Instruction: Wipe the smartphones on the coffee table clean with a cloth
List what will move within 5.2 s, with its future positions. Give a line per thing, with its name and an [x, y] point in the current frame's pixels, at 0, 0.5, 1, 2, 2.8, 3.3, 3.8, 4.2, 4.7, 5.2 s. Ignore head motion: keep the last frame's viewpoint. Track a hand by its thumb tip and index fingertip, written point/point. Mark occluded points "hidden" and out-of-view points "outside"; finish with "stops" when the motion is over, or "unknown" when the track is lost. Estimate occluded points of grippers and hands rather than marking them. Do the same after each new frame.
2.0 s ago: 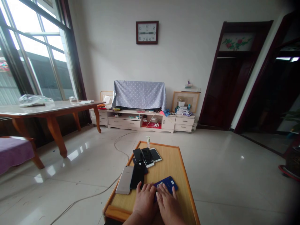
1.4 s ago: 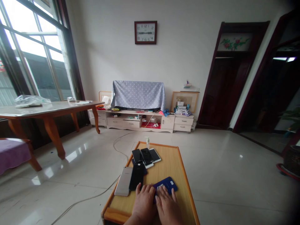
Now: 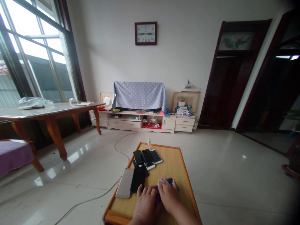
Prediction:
blue-purple smartphone: [162, 191] [163, 191] [164, 191] [166, 190] [170, 181] stops
small white wipe: [163, 179] [172, 183] [170, 193] [172, 191] [165, 184] [168, 176] [170, 176] [170, 176] [173, 178] [174, 183]
left hand: [161, 201]/[160, 194] [161, 204]/[160, 196] [161, 203]/[159, 197] [163, 200]/[161, 194] [165, 196]/[165, 188] [166, 194]/[166, 186] stops
right hand: [160, 184]/[157, 182] [171, 189]/[171, 182] [167, 208]/[166, 194] [175, 192]/[171, 191] [168, 193]/[164, 186] [169, 183]/[165, 176] [170, 177]/[167, 171] [171, 184]/[167, 176] [174, 187]/[171, 178] [176, 193]/[172, 183]

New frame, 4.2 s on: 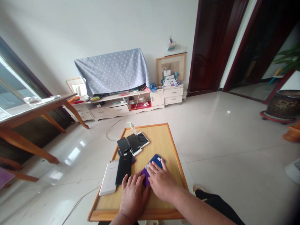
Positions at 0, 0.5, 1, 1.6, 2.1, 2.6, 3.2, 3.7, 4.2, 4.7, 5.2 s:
small white wipe: [149, 166] [152, 167] [154, 171] [156, 162] [153, 159] [154, 156] [158, 162] [155, 161] [157, 163] [155, 157] [156, 155]
left hand: [147, 185]/[146, 177] [147, 186]/[146, 178] [147, 187]/[146, 178] [145, 188]/[144, 179] [144, 187]/[144, 179] [146, 187]/[145, 178] [145, 187]/[144, 179] [146, 189]/[145, 180] [146, 191]/[143, 180] [139, 187]/[141, 182] [142, 180]/[142, 179]
right hand: [149, 176]/[146, 166] [154, 178]/[151, 167] [155, 184]/[152, 172] [156, 171]/[154, 163] [153, 167]/[152, 159] [154, 162]/[154, 154] [159, 174]/[157, 164] [158, 168]/[154, 160] [159, 163]/[156, 161] [159, 158]/[156, 157] [160, 154]/[156, 154]

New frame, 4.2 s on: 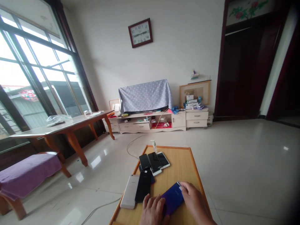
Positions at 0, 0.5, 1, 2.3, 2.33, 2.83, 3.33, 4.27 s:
blue-purple smartphone: [172, 199] [172, 195] [173, 193] [176, 187] [176, 187] [171, 187] [172, 193] [169, 187]
small white wipe: [180, 187] [179, 180] [180, 177] [165, 189] [168, 184] [174, 174] [176, 172] [175, 172]
left hand: [168, 215]/[165, 201] [162, 207]/[164, 203] [166, 199]/[165, 199] [172, 198]/[170, 194] [172, 198]/[170, 194] [166, 193]/[165, 191] [167, 196]/[167, 196] [163, 191]/[163, 191]
right hand: [183, 187]/[180, 184] [183, 181]/[180, 181] [185, 177]/[180, 176] [176, 199]/[167, 187] [178, 197]/[169, 184] [177, 192]/[173, 177] [177, 188]/[174, 174] [178, 188]/[174, 174]

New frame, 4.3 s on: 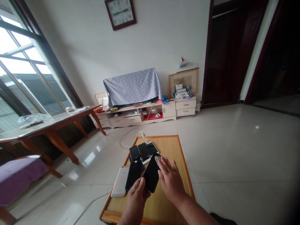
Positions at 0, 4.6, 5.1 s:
blue-purple smartphone: [152, 174] [173, 150] [174, 151]
small white wipe: [157, 159] [179, 160] [178, 162]
right hand: [160, 173]/[156, 161] [178, 157]/[178, 156] [177, 156]/[177, 155]

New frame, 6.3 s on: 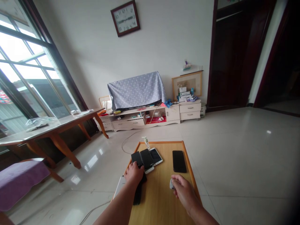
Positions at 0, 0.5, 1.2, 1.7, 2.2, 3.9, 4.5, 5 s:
black smartphone with white sticker: [138, 187] [139, 184] [159, 197] [151, 212] outside hidden outside outside
small white wipe: [172, 184] [171, 184] [171, 185] [161, 200] [157, 215] hidden outside [142, 223]
left hand: [142, 166]/[137, 163] [142, 180]/[137, 172] [163, 207]/[162, 191] unknown
right hand: [173, 180]/[171, 178] [172, 181]/[171, 179] [172, 180]/[170, 179] [164, 202]/[161, 204] outside/[145, 218] outside outside/[140, 224] outside

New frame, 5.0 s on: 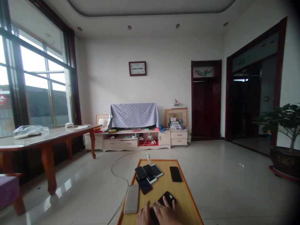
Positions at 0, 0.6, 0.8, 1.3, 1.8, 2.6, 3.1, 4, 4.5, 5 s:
black smartphone with white sticker: [162, 206] [159, 210] [162, 206] [162, 205] [162, 205] [163, 205] [163, 205] [161, 199] [157, 194] [155, 194]
small white wipe: [164, 197] [164, 195] [164, 197] [163, 205] [165, 203] [168, 201] [168, 200] [164, 195] [162, 189] [159, 187]
left hand: [153, 222]/[148, 202] outside/[150, 205] [155, 224]/[151, 205] [156, 223]/[153, 210] [157, 223]/[154, 210] [159, 224]/[155, 210] [158, 224]/[155, 210] [156, 215]/[153, 202] [152, 211]/[150, 198] [151, 209]/[148, 195]
right hand: [156, 208]/[151, 206] [163, 196]/[162, 193] [158, 208]/[156, 203] [163, 213]/[161, 206] [163, 215]/[162, 209] [167, 207]/[165, 203] [168, 205]/[166, 201] [163, 202]/[162, 196] [161, 193]/[159, 189] [158, 191]/[156, 189]

